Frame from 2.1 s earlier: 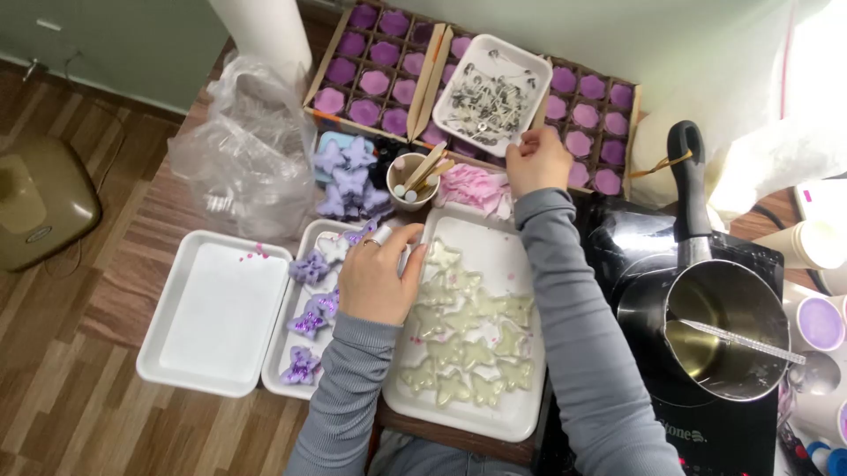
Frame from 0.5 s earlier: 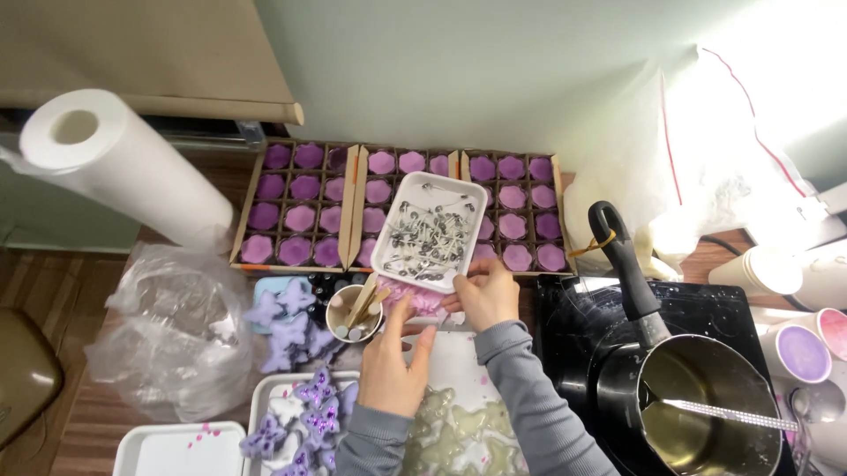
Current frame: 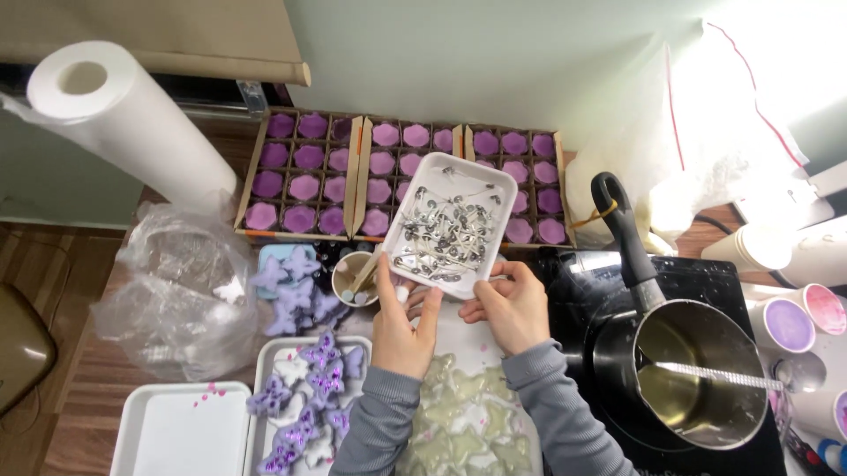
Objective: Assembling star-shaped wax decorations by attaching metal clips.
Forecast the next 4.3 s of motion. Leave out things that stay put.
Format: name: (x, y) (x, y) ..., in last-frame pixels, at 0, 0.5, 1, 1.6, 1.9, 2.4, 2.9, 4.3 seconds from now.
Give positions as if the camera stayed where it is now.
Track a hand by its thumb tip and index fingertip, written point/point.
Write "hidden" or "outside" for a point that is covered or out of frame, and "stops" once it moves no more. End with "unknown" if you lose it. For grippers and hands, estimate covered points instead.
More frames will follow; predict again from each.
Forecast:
small white tray of candle wicks: (450, 223) (486, 257) (477, 253) (478, 278) (475, 285) (446, 337) (348, 465) outside
left hand: (436, 292)/(381, 253) (435, 280)/(410, 254) (421, 256)/(405, 234) (416, 257)/(412, 247) (408, 266)/(406, 259) (371, 328)/(361, 305) outside outside
right hand: (479, 283)/(487, 274) (483, 326)/(480, 322) (510, 322)/(505, 313) (526, 296)/(522, 283) (538, 294)/(535, 279) (515, 320)/(518, 295) (403, 406)/(390, 377) (383, 442)/(377, 433)

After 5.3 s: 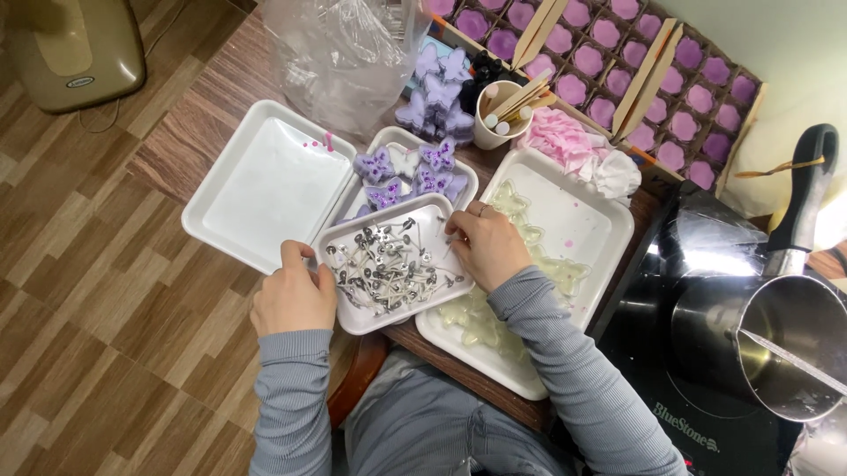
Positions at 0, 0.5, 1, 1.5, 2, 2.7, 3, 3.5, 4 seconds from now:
short wick with metal tab: hidden hidden hidden (421, 256) (437, 252) (525, 275) (560, 271) (561, 259) (553, 262)
left hand: (322, 266)/(303, 257) (367, 271)/(361, 250) (359, 257)/(348, 240) (426, 275)/(414, 244) (428, 264)/(424, 246) (510, 287)/(510, 272) (546, 282)/(547, 269) (514, 256)/(509, 225) (505, 257)/(499, 227)
right hand: (455, 240)/(454, 231) (426, 281)/(424, 260) (419, 256)/(418, 250) (433, 263)/(432, 253) (455, 260)/(448, 245) (541, 275)/(542, 268) (573, 278)/(573, 270) (567, 260)/(576, 260) (557, 260)/(565, 264)

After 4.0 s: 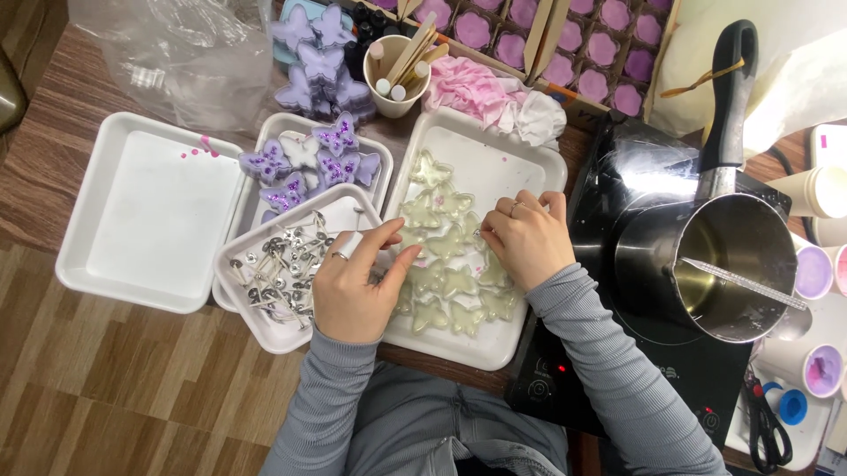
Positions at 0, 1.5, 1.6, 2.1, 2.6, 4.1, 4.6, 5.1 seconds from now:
left hand: (414, 251)/(397, 221) (396, 252)/(379, 227) (394, 252)/(378, 225) (351, 262)/(338, 243) (304, 326)/(307, 317) (306, 327)/(297, 323) (274, 324)/(266, 323) (271, 323)/(257, 311)
right hand: (484, 229)/(494, 231) (492, 228)/(497, 225) (506, 222)/(505, 219) (450, 246)/(451, 236) (354, 310)/(351, 301) (323, 326)/(314, 309) (314, 323)/(312, 309) (315, 302)/(318, 294)

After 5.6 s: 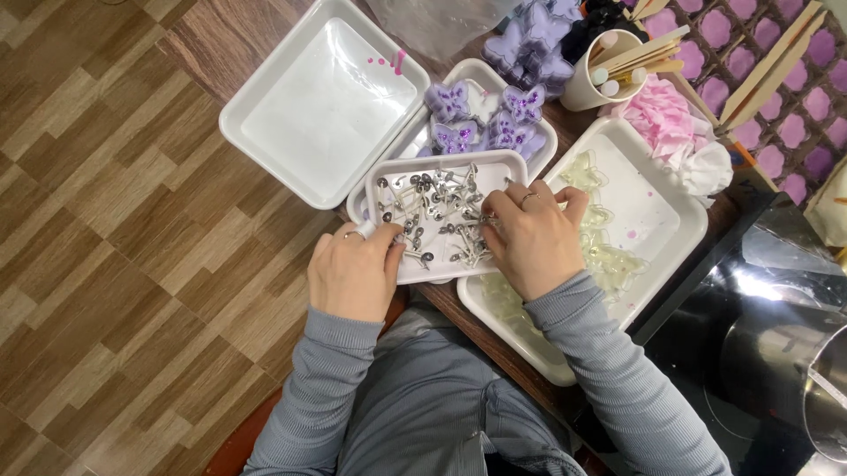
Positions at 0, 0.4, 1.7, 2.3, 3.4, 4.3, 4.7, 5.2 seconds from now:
short wick with metal tab: hidden hidden (416, 197) (532, 262) (647, 255) (634, 253) stops
left hand: (401, 245)/(396, 231) (413, 254)/(419, 234) (413, 226)/(394, 200) (529, 270)/(525, 249) (621, 260)/(626, 225) (616, 256)/(617, 221) stops
right hand: (483, 229)/(491, 216) (463, 243)/(421, 212) (428, 207)/(429, 196) (548, 268)/(548, 261) (658, 256)/(661, 261) (641, 252)/(645, 259) stops

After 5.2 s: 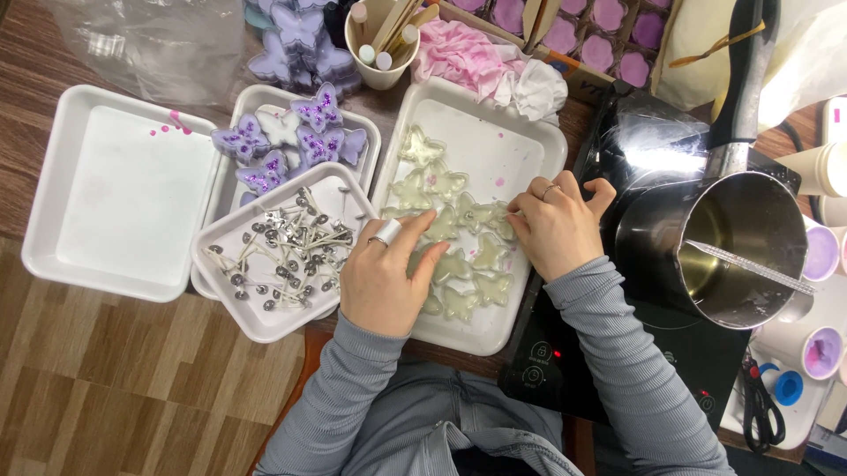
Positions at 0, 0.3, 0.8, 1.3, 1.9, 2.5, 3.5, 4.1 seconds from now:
short wick with metal tab: hidden hidden hidden hidden hidden (294, 280) (403, 303) (426, 292)
left hand: (443, 247)/(430, 211) (433, 247)/(422, 211) (404, 264)/(397, 236) (255, 317)/(243, 298) (288, 316)/(270, 302) (293, 309)/(274, 293) (409, 312)/(400, 292) (431, 300)/(421, 279)
right hand: (511, 215)/(517, 216) (520, 210)/(528, 205) (434, 246)/(436, 235) (335, 287)/(326, 275) (314, 280)/(312, 272) (310, 282)/(307, 271) (429, 299)/(427, 286) (453, 298)/(453, 284)

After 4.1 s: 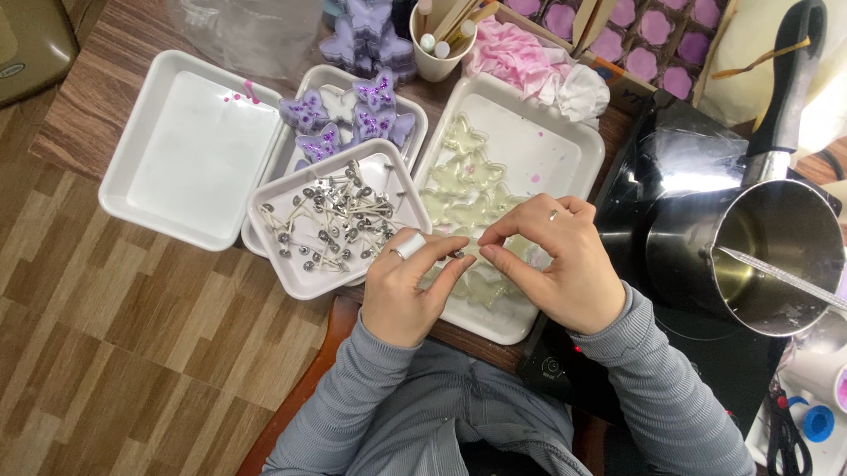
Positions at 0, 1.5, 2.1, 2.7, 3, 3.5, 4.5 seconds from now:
short wick with metal tab: (463, 251) (382, 231) hidden hidden hidden hidden hidden
left hand: (467, 261)/(460, 239) (338, 254)/(322, 232) (340, 245)/(334, 236) (338, 250)/(334, 228) (330, 249)/(331, 239) (330, 248)/(325, 238) (360, 234)/(351, 217)
right hand: (488, 257)/(489, 244) (390, 230)/(391, 223) (377, 232)/(371, 214) (367, 215)/(363, 198) (356, 224)/(360, 216) (345, 225)/(353, 219) (373, 229)/(374, 213)

